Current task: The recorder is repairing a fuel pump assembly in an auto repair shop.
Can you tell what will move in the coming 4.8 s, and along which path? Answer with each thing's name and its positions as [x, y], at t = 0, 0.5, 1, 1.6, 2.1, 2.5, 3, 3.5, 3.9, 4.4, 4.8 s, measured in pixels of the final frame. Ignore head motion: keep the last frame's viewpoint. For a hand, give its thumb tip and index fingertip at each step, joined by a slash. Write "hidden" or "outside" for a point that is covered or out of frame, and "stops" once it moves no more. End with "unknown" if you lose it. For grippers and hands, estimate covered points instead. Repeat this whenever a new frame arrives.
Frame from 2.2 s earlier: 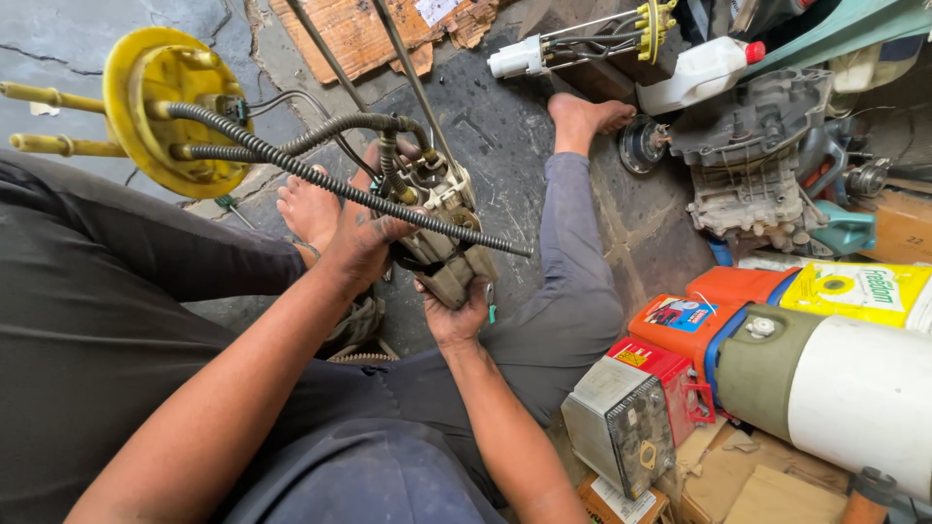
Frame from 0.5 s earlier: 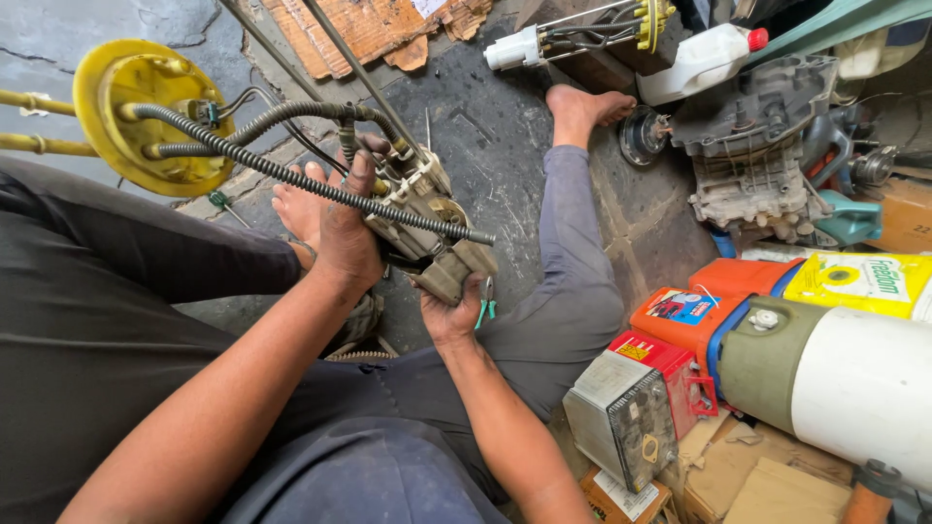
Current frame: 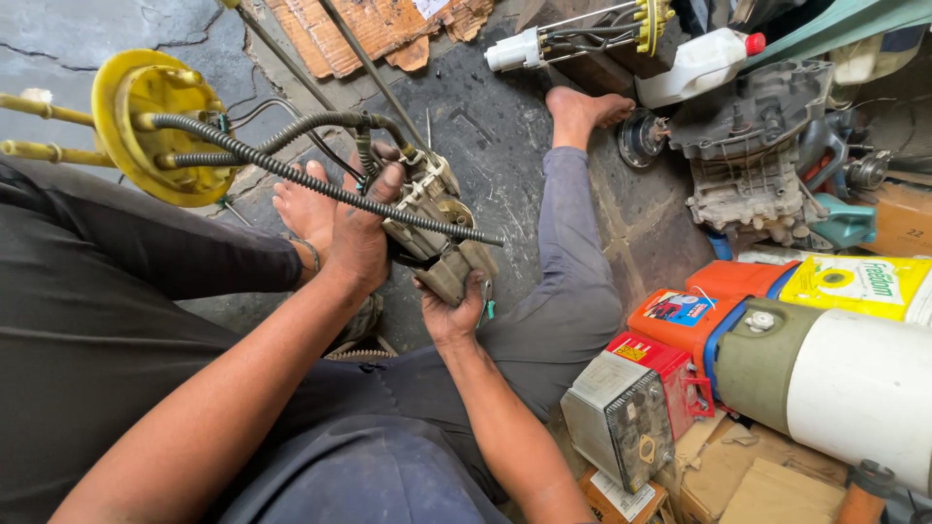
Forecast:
fuel pump assembly with yellow flange and hoses: [408, 189] [413, 190] [415, 189] [413, 188] [410, 190] [407, 187] [404, 189] [399, 186] [398, 186] [385, 183] [362, 173]
left hand: [394, 171]/[395, 157] [405, 175]/[400, 160] [400, 166]/[402, 156] [346, 170]/[325, 177] [327, 173]/[321, 185] [334, 189]/[398, 151] [337, 159]/[329, 182] [338, 154]/[349, 164] [336, 151]/[334, 171] [284, 151]/[350, 141] [231, 143]/[323, 127]

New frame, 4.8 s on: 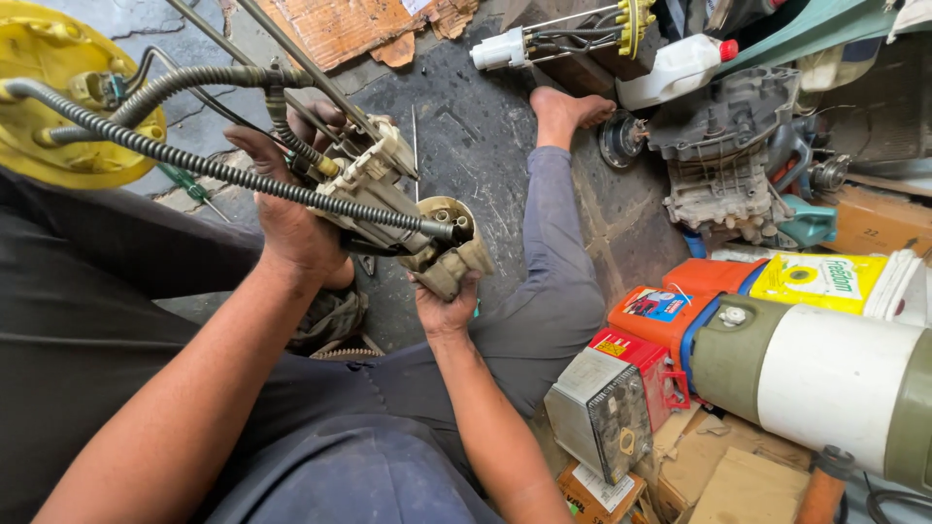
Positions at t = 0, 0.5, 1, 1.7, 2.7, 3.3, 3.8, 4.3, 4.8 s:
fuel pump assembly with yellow flange and hoses: [358, 167] [387, 189] [398, 191] [415, 203] [402, 187] [405, 204] [407, 218] [422, 358] [321, 332]
beige plastic pump housing cup: [447, 250] [455, 265] [450, 267] [453, 275] [444, 271] [444, 278] [458, 276] [489, 301] [516, 337]
left hand: [225, 134]/[319, 120] [321, 170]/[366, 152] [380, 189]/[393, 162] [423, 208]/[412, 170] [396, 192]/[393, 159] [407, 212]/[398, 164] [404, 227]/[397, 181] [397, 404]/[414, 321] [315, 357]/[361, 273]
right hand: [477, 274]/[455, 238] [483, 280]/[458, 246] [468, 279]/[457, 249] [483, 277]/[454, 248] [474, 279]/[447, 247] [472, 286]/[451, 251] [475, 274]/[449, 248] [509, 272]/[495, 249] [515, 309]/[502, 267]

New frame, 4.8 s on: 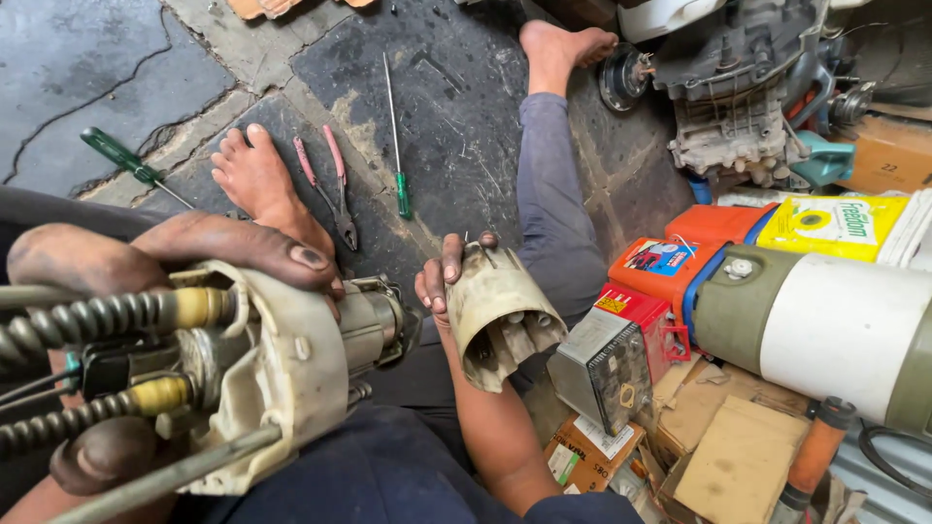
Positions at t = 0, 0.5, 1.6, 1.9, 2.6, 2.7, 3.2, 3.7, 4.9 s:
fuel pump assembly with yellow flange and hoses: [255, 364] [283, 268] [270, 267] [278, 269] [247, 254] [245, 245] [260, 233] [270, 235] [259, 178]
beige plastic pump housing cup: [502, 314] [488, 304] [468, 279] [458, 277] [399, 252] [393, 255] [370, 274] [379, 271] [414, 217]
left hand: [247, 398]/[302, 285] [233, 277]/[258, 171] [184, 253]/[285, 182] [201, 246]/[295, 221] [144, 227]/[255, 181] [129, 223]/[252, 172] [192, 229]/[240, 112] [196, 230]/[251, 121] [111, 179]/[225, 76]
right hand: [501, 284]/[485, 240] [494, 287]/[469, 229] [480, 276]/[455, 213] [487, 276]/[452, 212] [449, 256]/[414, 231] [444, 255]/[413, 240] [415, 260]/[369, 237] [421, 254]/[357, 234] [457, 261]/[445, 237]

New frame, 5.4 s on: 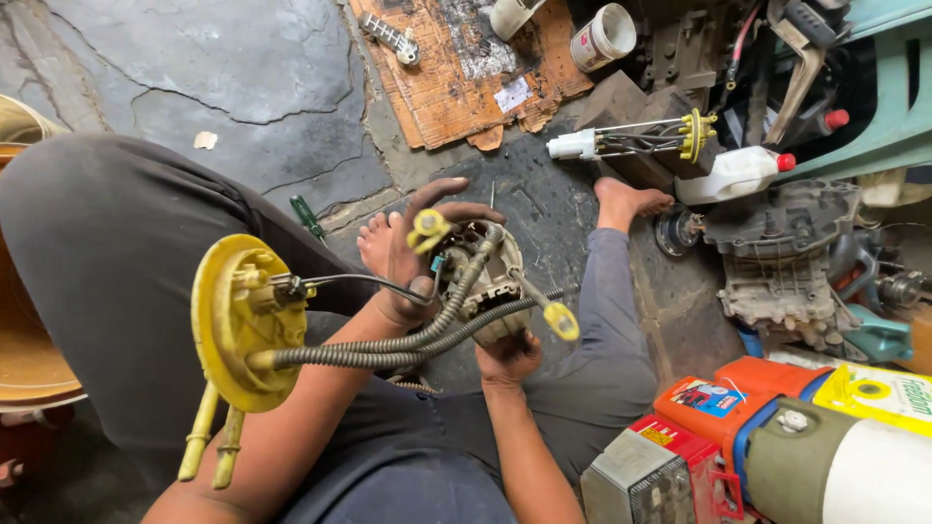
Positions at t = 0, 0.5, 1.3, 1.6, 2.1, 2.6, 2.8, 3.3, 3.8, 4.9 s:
fuel pump assembly with yellow flange and hoses: [469, 271] [463, 268] [477, 281] [475, 285] [484, 292] [489, 294] [490, 299] [486, 292] [483, 285] [481, 281]
beige plastic pump housing cup: [499, 313] [501, 318] [497, 323] [495, 327] [497, 336] [497, 339] [497, 342] [492, 340] [489, 335] [488, 330]
left hand: [426, 290]/[459, 182] [380, 229]/[450, 183] [400, 276]/[480, 219] [404, 287]/[481, 226] [434, 292]/[497, 243] [442, 301]/[503, 253] [474, 273]/[505, 257] [440, 293]/[499, 252] [434, 281]/[497, 243] [429, 267]/[491, 237]
right hand: [529, 339]/[516, 321] [547, 330]/[527, 296] [547, 325]/[508, 294] [539, 325]/[508, 297] [537, 325]/[502, 286] [535, 324]/[504, 286] [532, 321]/[506, 281] [531, 324]/[496, 291] stops

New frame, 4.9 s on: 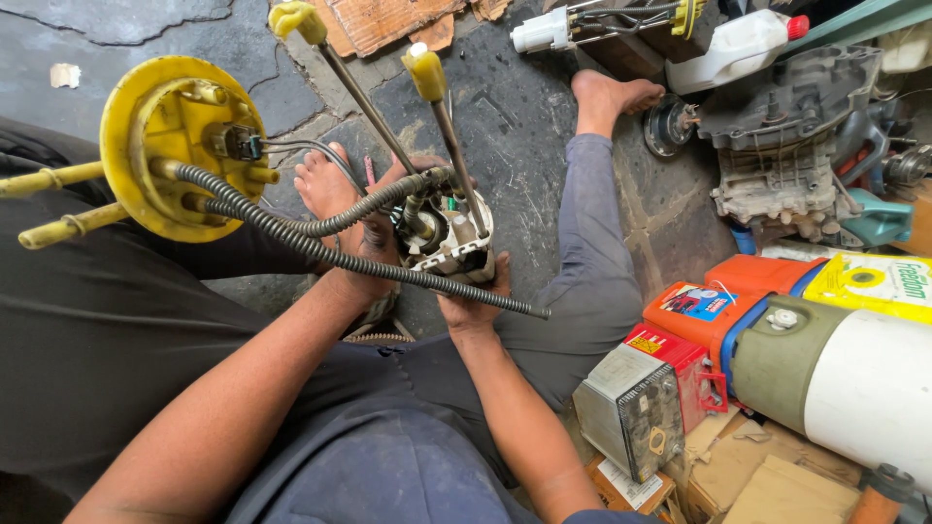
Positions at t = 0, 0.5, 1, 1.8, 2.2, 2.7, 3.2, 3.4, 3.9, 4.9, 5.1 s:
fuel pump assembly with yellow flange and hoses: [437, 229] [445, 240] [461, 249] [470, 254] [469, 249] [459, 242] [455, 233] [457, 232] [471, 253] [467, 251] [465, 246]
beige plastic pump housing cup: [466, 266] [471, 276] [477, 286] [478, 285] [478, 284] [468, 281] [461, 277] [463, 276] [476, 287] stops
left hand: [365, 224]/[448, 170] [385, 241]/[457, 180] [458, 271]/[481, 182] [455, 259]/[485, 198] [466, 254]/[485, 192] [448, 244]/[469, 194] [440, 231]/[464, 178] [452, 246]/[464, 177] [481, 265]/[481, 199] [470, 266]/[478, 206] [473, 254]/[473, 196]
right hand: [507, 254]/[468, 225] [508, 254]/[472, 225] [505, 247]/[480, 214] [492, 247]/[472, 227] [491, 241]/[474, 217] [497, 248]/[470, 219] [501, 251]/[470, 219] [502, 252]/[472, 221] [488, 249]/[474, 227] stops

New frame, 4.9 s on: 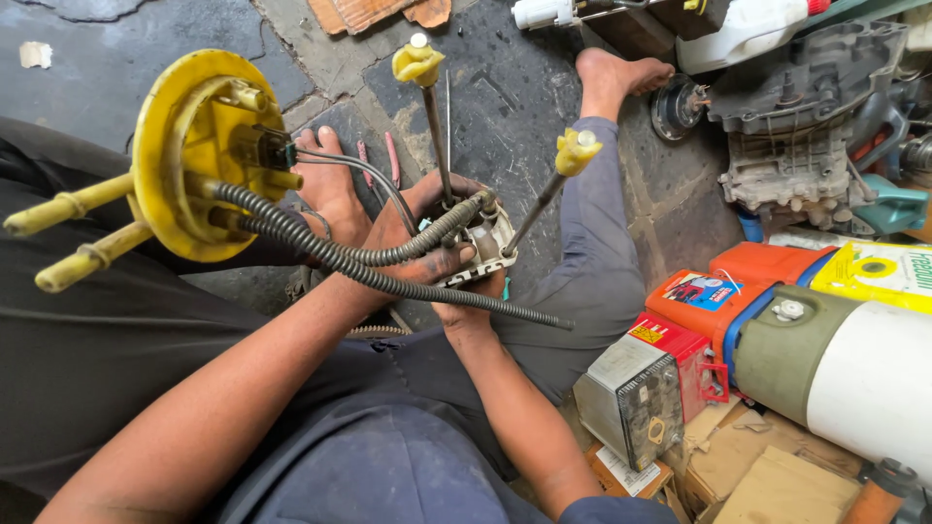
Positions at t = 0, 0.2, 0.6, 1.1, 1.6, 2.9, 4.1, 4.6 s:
fuel pump assembly with yellow flange and hoses: [466, 240] [464, 235] [456, 219] [456, 224] [485, 291] [502, 333] [517, 343] [512, 298]
beige plastic pump housing cup: [475, 277] [473, 273] [467, 263] [468, 265] hidden [481, 264] [489, 269] [502, 270]
left hand: [470, 255]/[478, 194] [472, 244]/[473, 183] [468, 235]/[461, 173] [466, 242]/[471, 178] [492, 327]/[511, 246] [499, 373]/[524, 276] [503, 383]/[505, 288] [507, 347]/[538, 253]
right hand: [487, 232]/[467, 214] [494, 234]/[467, 210] [495, 242]/[467, 220] [500, 240]/[469, 218] [486, 245]/[462, 224] [490, 242]/[469, 228] [518, 252]/[493, 234] [510, 234]/[493, 216]

